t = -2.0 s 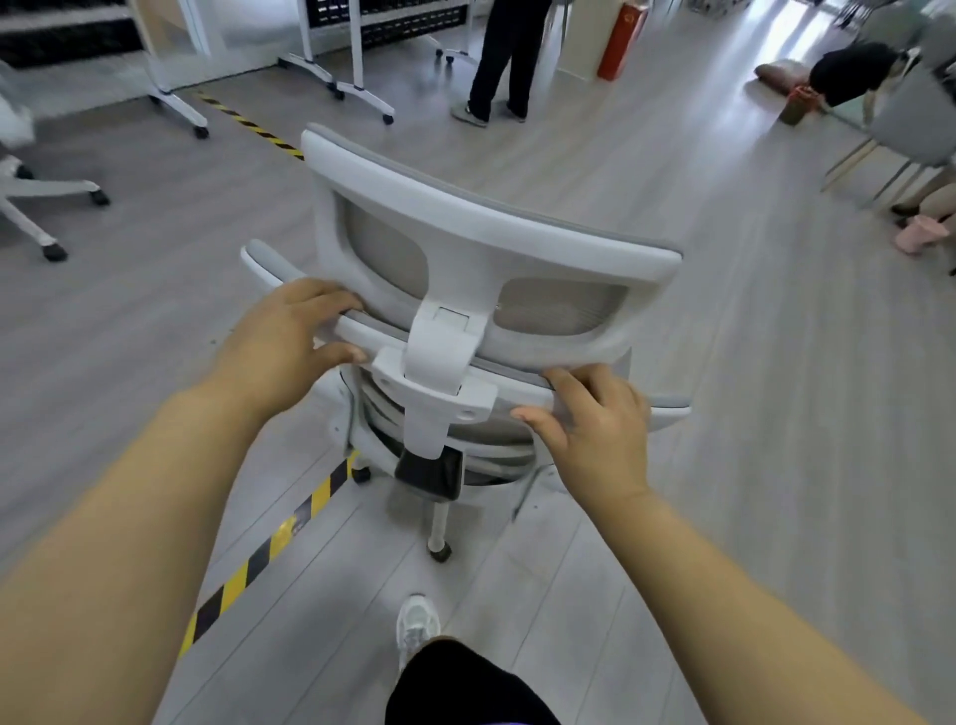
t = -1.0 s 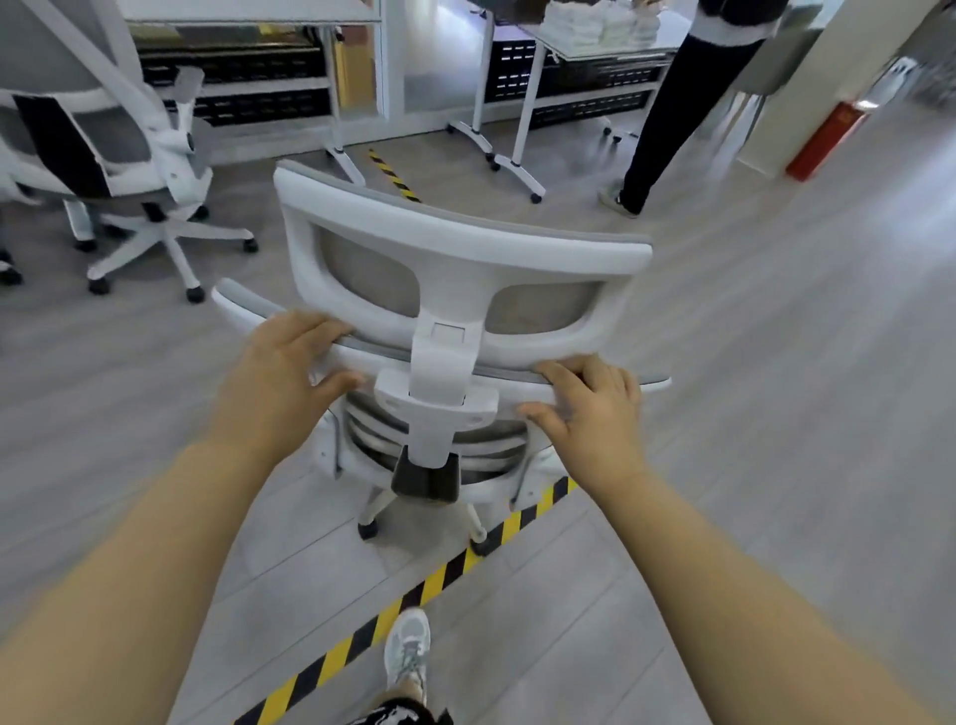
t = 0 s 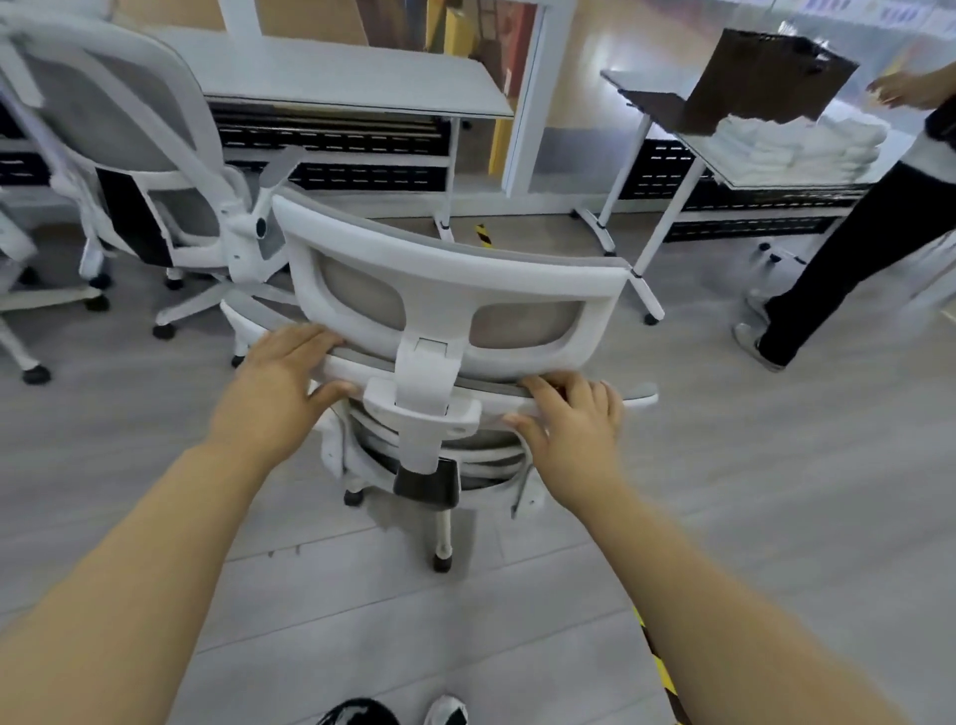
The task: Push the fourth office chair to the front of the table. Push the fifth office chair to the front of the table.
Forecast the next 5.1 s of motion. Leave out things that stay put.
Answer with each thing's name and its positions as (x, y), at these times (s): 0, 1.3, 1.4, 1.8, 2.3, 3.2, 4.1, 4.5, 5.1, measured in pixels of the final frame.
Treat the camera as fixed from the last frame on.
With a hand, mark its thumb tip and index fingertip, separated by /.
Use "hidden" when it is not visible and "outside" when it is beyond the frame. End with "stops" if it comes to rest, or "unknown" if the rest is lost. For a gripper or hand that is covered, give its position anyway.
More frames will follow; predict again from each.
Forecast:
white office chair with grey mesh: (430, 381) (450, 103) (450, 91) (452, 62) (453, 55) (464, 61) hidden hidden hidden
left hand: (353, 383)/(338, 337) (414, 113)/(401, 100) (417, 102)/(402, 96) (417, 73)/(407, 58) (419, 69)/(411, 44) (276, 199)/(250, 202) outside unknown
right hand: (511, 408)/(522, 381) (492, 124)/(500, 123) (492, 117)/(498, 116) (485, 88)/(492, 84) (487, 77)/(491, 70) (375, 136)/(370, 132) outside unknown

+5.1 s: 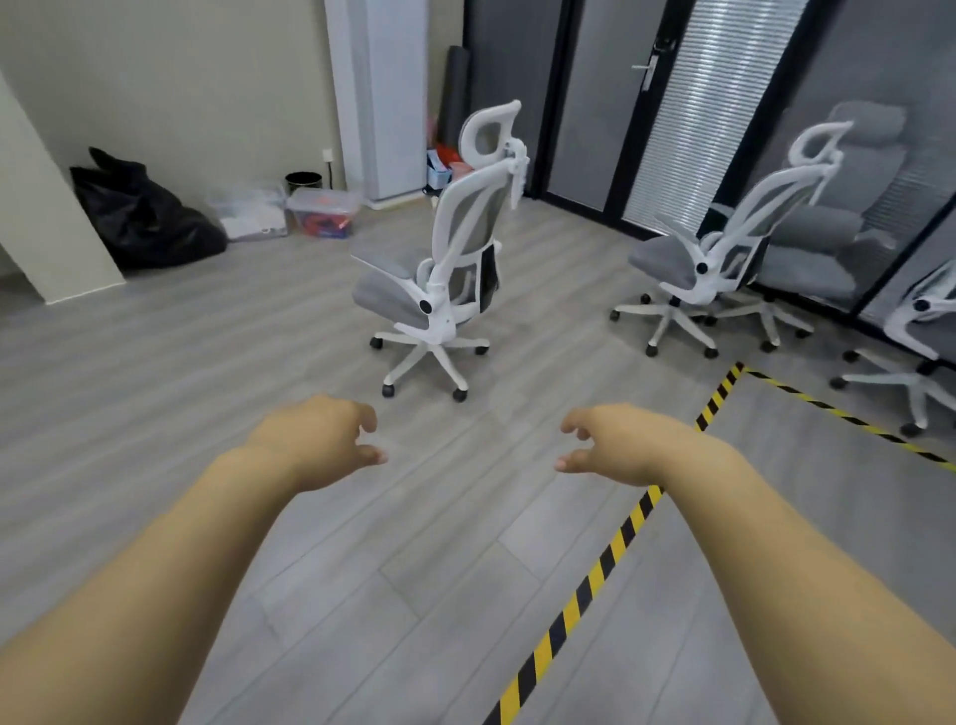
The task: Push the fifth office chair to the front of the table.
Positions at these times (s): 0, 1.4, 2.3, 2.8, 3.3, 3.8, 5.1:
white office chair with grey mesh: (456, 257) (456, 257) (460, 252) (467, 248) (491, 241) (559, 246) (814, 282)
left hand: (393, 445)/(380, 419) (505, 184)/(497, 184) (502, 163)/(492, 160) (499, 163)/(486, 171) (482, 172)/(472, 173) (543, 178)/(536, 182) (786, 228)/(794, 220)
right hand: (552, 457)/(560, 418) (561, 203)/(564, 201) (520, 154)/(514, 147) (523, 161)/(518, 158) (535, 176)/(539, 172) (600, 185)/(610, 193) (861, 253)/(881, 256)

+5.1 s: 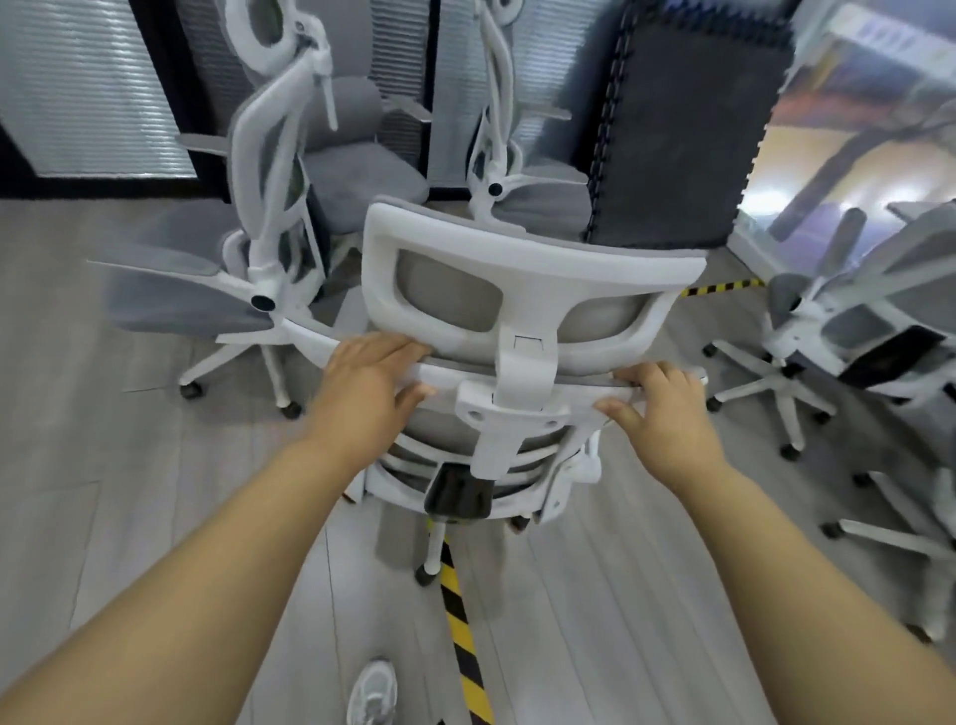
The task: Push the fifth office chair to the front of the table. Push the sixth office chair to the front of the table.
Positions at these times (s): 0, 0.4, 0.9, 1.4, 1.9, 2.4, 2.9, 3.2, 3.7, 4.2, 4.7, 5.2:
white office chair with grey mesh: (500, 389) (548, 301) (617, 256) (652, 248) (675, 277) (702, 305) (666, 314) stops
white office chair with grey mesh: (257, 224) (257, 224) (257, 224) (257, 224) (257, 224) (257, 224) (257, 224) (257, 224) (257, 224) (257, 224) (282, 163) (290, 177)
left hand: (424, 387)/(423, 353) (493, 286)/(496, 261) (563, 249)/(569, 229) (598, 240)/(602, 219) (625, 268)/(626, 249) (644, 281)/(647, 256) (520, 329)/(513, 320) (408, 318)/(393, 314) (309, 216)/(295, 219) (276, 121)/(263, 115) (308, 69)/(293, 54) (308, 97)/(291, 78)
right hand: (598, 396)/(616, 372) (632, 318)/(651, 305) (687, 273)/(701, 263) (717, 264)/(732, 257) (749, 294)/(762, 284) (789, 327)/(803, 310) (676, 367)/(690, 353) (553, 328)/(568, 310) (418, 203)/(424, 192) (364, 128)/(373, 125) (356, 59)/(355, 52) (318, 44)/(302, 30)

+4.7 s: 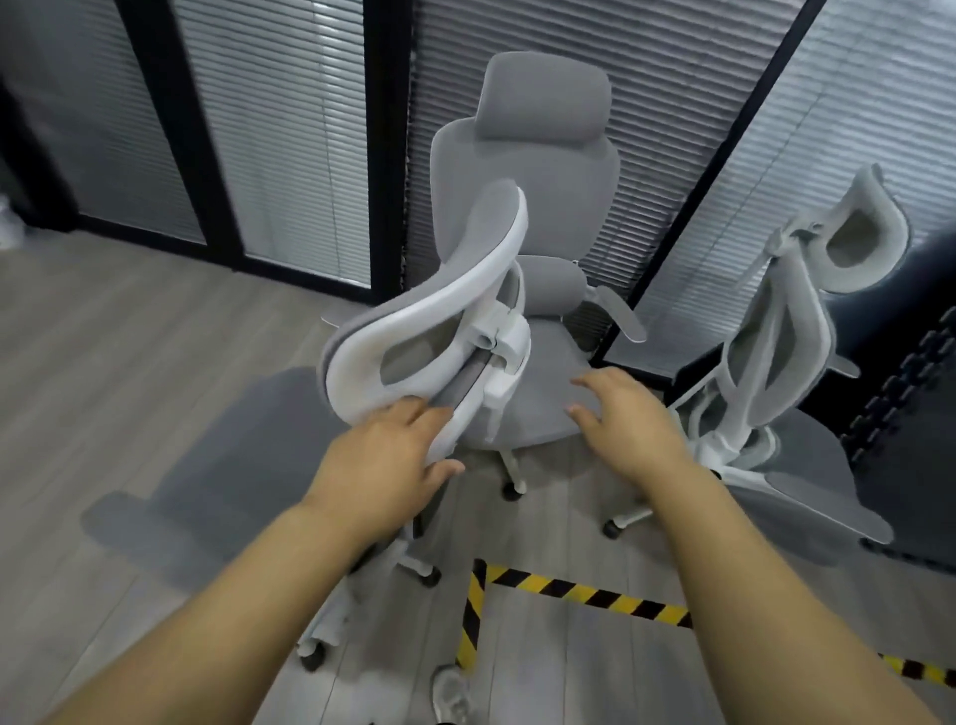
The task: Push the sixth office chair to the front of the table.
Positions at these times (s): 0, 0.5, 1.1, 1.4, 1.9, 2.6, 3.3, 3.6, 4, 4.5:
white office chair with grey mesh: (411, 419) (425, 412) (332, 440) (186, 461) outside hidden hidden hidden hidden hidden
left hand: (462, 462)/(451, 407) (451, 466)/(436, 424) (221, 505)/(217, 456) outside outside unknown
right hand: (567, 405)/(572, 378) (517, 324)/(502, 294) (398, 389)/(388, 351) (198, 446)/(211, 400) outside unknown

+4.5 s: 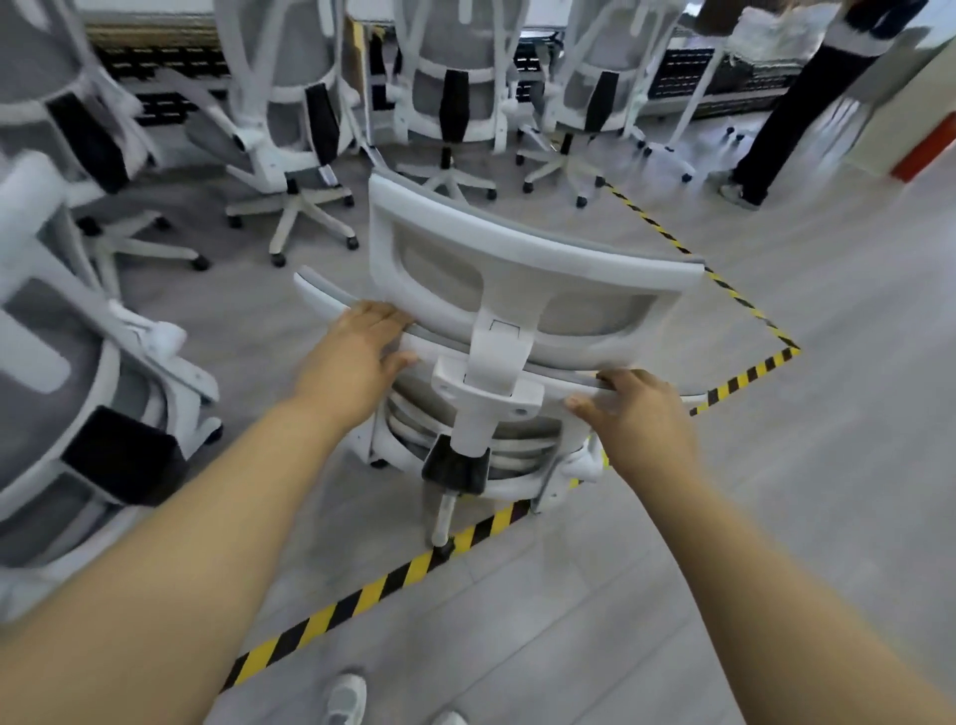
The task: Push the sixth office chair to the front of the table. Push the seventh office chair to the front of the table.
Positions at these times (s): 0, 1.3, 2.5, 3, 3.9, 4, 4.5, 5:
white office chair with grey mesh: (481, 374) (318, 321) (138, 509) stops
left hand: (413, 349)/(409, 313) (165, 267)/(168, 233) unknown
right hand: (568, 395)/(598, 384) (318, 298)/(366, 288) outside unknown

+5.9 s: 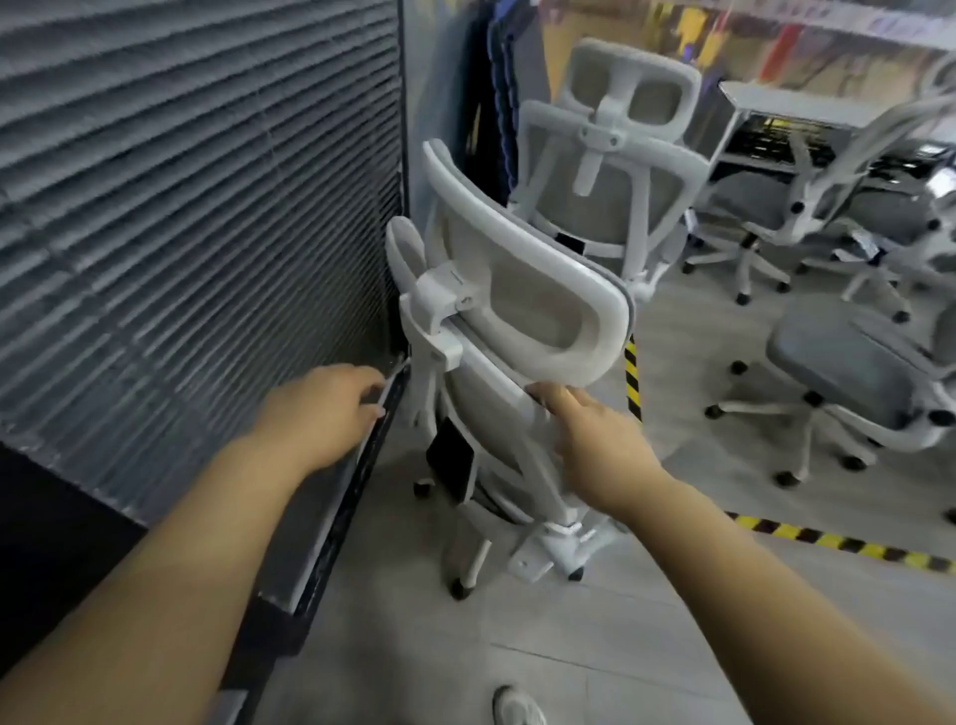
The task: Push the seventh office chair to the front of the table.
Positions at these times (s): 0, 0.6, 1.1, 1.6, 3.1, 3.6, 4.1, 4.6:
white office chair with grey mesh: (500, 396) (556, 442) (645, 510) (804, 588) outside outside outside outside
left hand: (384, 400)/(387, 375) (487, 427)/(488, 390) (725, 569)/(716, 520) outside outside outside outside outside
right hand: (570, 448)/(529, 387) (682, 519)/(697, 496) (949, 681)/(952, 636) outside outside outside outside outside

